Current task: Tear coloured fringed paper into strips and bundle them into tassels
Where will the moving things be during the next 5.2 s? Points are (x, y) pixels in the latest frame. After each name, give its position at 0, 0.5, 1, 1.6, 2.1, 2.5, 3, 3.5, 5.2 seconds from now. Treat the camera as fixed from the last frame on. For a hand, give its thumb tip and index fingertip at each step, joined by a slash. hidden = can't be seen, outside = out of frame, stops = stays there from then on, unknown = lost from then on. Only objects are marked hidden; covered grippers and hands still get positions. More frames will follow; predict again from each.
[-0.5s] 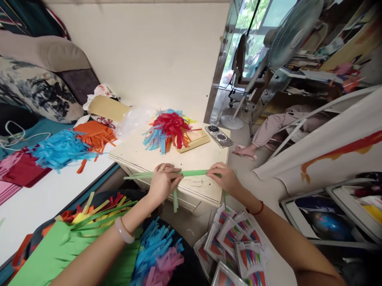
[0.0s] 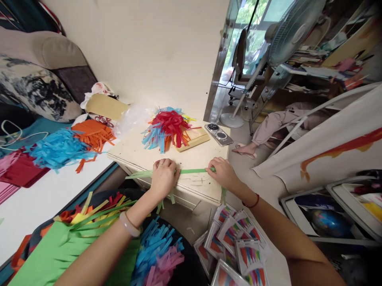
green fringed paper tassel: (193, 171) (195, 171) (188, 171) (191, 170) (192, 169) (177, 161) (169, 189) (161, 198) (93, 224)
left hand: (179, 169)/(179, 168) (184, 173)/(184, 175) (185, 171)/(185, 174) (179, 169)/(177, 172) (183, 171)/(186, 171) (194, 170)/(191, 172) (159, 164)/(164, 164) (151, 174)/(154, 180) (72, 181)/(94, 189)
right hand: (207, 168)/(208, 168) (206, 178)/(200, 168) (193, 172)/(193, 173) (204, 167)/(206, 169) (207, 170)/(198, 169) (199, 172)/(199, 172) (163, 182)/(169, 182) (150, 184)/(154, 182) unknown

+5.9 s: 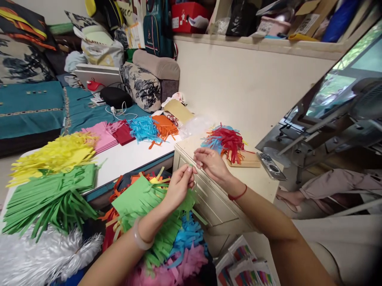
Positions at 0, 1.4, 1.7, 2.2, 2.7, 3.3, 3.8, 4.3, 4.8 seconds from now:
green fringed paper tassel: (186, 200) (204, 181) (216, 151) (232, 151) stops
green fringed paper tassel: hidden hidden hidden hidden hidden (146, 210) (165, 167) (222, 141) (246, 162)
stack of green fringed paper: (146, 211) (146, 211) (146, 211) (149, 219) (144, 219) (147, 229) (143, 211) (140, 221) (191, 234)
left hand: (196, 166)/(196, 174) (207, 185)/(204, 187) (154, 168)/(155, 161) (113, 201)/(115, 196) (125, 197)/(128, 189) (127, 205)/(128, 199) (111, 207)/(109, 215) (123, 186)/(117, 183) (239, 154)/(234, 156)
right hand: (193, 153)/(194, 151) (210, 176)/(212, 174) (239, 130)/(239, 126) (147, 193)/(144, 188) (145, 176)/(144, 176) (141, 184)/(137, 186) (170, 145)/(166, 144) (240, 131)/(236, 130) (237, 157)/(257, 132)

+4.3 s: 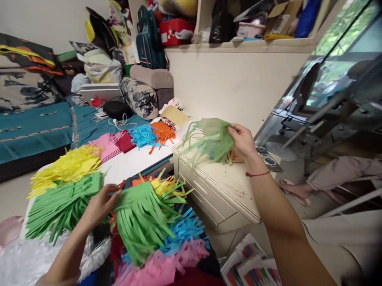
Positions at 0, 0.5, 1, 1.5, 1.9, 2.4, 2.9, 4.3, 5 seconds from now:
green fringed paper tassel: (212, 139) (231, 155) (193, 162) (209, 168) (247, 192) (238, 190) (232, 191) (237, 187) (234, 187)
stack of green fringed paper: (142, 218) (152, 197) stops
left hand: (125, 187)/(120, 186) (223, 148)/(220, 151) (172, 165)/(175, 163) (184, 173)/(188, 171) (238, 202)/(240, 202) (228, 200)/(234, 195) (208, 196)/(210, 193) (227, 182)/(221, 189) (221, 180)/(219, 183)
right hand: (226, 128)/(224, 127) (224, 151)/(239, 127) (214, 159)/(206, 147) (242, 170)/(226, 161) (300, 192)/(284, 179) (242, 208)/(240, 191) (247, 206)/(233, 195) (248, 186)/(248, 190) (245, 185)/(248, 190)

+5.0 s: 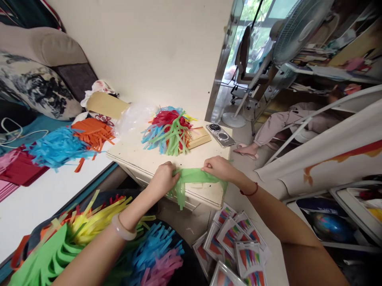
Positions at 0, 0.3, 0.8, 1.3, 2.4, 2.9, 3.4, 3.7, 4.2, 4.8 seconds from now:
green fringed paper tassel: (192, 176) (192, 175) (192, 174) (190, 174) (190, 171) (189, 170) (190, 169) (189, 170) (187, 168) (190, 170)
left hand: (177, 173)/(176, 177) (175, 172)/(174, 172) (194, 186)/(197, 179) (182, 180)/(183, 177) (182, 175)/(186, 175) (184, 173)/(183, 176) (176, 170)/(173, 172) (178, 171)/(182, 169) (184, 169)/(183, 171) (179, 169)/(178, 172)
right hand: (203, 169)/(207, 172) (203, 169)/(207, 172) (201, 179)/(194, 171) (196, 180)/(192, 179) (197, 172)/(195, 168) (196, 171)/(195, 172) (203, 165)/(205, 167) (203, 172)/(188, 171) (191, 171)/(189, 169) (202, 169)/(203, 171)

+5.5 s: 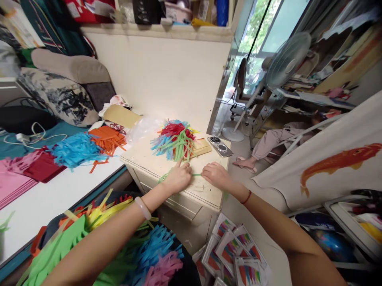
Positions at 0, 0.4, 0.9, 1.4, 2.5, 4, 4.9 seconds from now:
green fringed paper tassel: (196, 175) (196, 197) (160, 202) (148, 205) (147, 199) (115, 179) (128, 191)
left hand: (190, 177)/(189, 180) (186, 176)/(189, 175) (159, 168)/(163, 166) (152, 174)/(159, 177) (143, 172)/(150, 168) (122, 175)/(127, 178) (133, 190)/(140, 192)
right hand: (202, 177)/(201, 178) (185, 179)/(189, 188) (159, 182)/(164, 183) (154, 181)/(154, 183) (145, 182)/(147, 184) (129, 174)/(128, 176) (141, 186)/(136, 188)

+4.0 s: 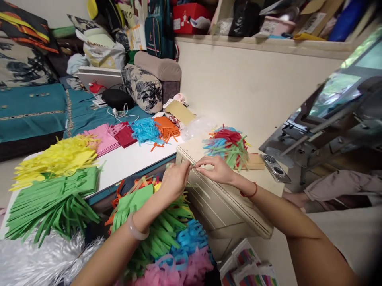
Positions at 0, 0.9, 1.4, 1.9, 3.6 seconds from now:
green fringed paper tassel: (191, 168) (210, 185) (217, 188) (223, 188) (202, 168)
left hand: (189, 166)/(189, 170) (201, 184)/(202, 186) (209, 186)/(208, 188) (214, 185)/(214, 185) unknown
right hand: (196, 168)/(193, 168) (214, 184)/(207, 183) (217, 185)/(212, 185) (222, 185)/(217, 187) (78, 231)/(71, 236)

